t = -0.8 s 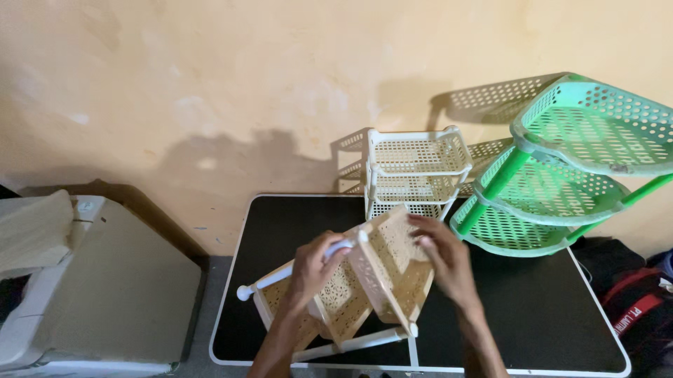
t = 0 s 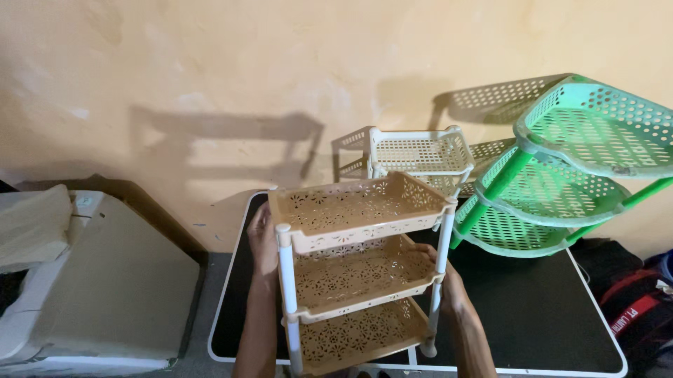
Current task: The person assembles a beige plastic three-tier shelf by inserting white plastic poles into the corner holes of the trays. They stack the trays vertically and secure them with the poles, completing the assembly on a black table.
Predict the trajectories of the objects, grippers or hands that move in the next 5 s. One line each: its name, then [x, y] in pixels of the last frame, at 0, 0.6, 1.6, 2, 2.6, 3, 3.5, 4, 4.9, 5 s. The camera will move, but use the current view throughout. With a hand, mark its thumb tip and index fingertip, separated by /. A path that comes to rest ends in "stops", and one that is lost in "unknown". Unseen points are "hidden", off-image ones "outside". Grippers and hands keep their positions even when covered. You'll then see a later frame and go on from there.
beige three-tier plastic shelf: [360, 271] [376, 272] [303, 235] [305, 178] [307, 175] [306, 178] [306, 179] stops
left hand: [274, 210]/[277, 201] [305, 269]/[320, 269] [239, 263]/[249, 254] [247, 197]/[256, 189] [258, 193]/[268, 189] [260, 198]/[268, 192] [267, 213]/[270, 209] [322, 233]/[324, 225] [428, 279]/[418, 263] [424, 278]/[414, 262]
right hand: [436, 253]/[413, 249] [446, 274]/[431, 268] [366, 251]/[358, 248] [362, 192]/[355, 192] [360, 188]/[351, 190] [357, 183]/[347, 185] [365, 200]/[360, 199] [397, 230]/[404, 217] [450, 278]/[464, 250] [445, 275]/[459, 249]

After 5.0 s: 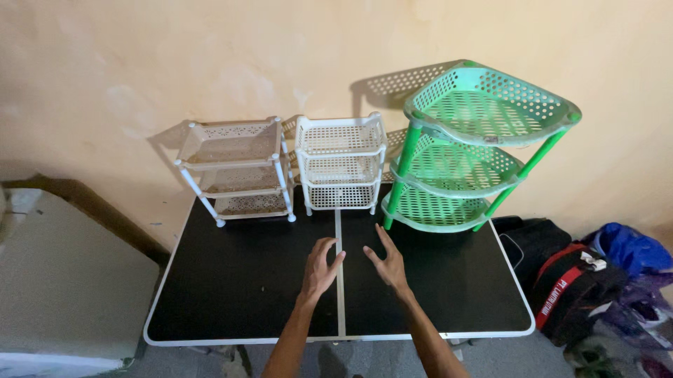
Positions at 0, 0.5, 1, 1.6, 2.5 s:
left hand: [344, 253]/[337, 240] [338, 249]/[332, 233] [339, 268]/[332, 252] [327, 266]/[325, 252] [327, 261]/[325, 246]
right hand: [365, 250]/[379, 226] [364, 242]/[379, 217] [362, 258]/[377, 234] [360, 264]/[375, 240] [364, 260]/[376, 240]

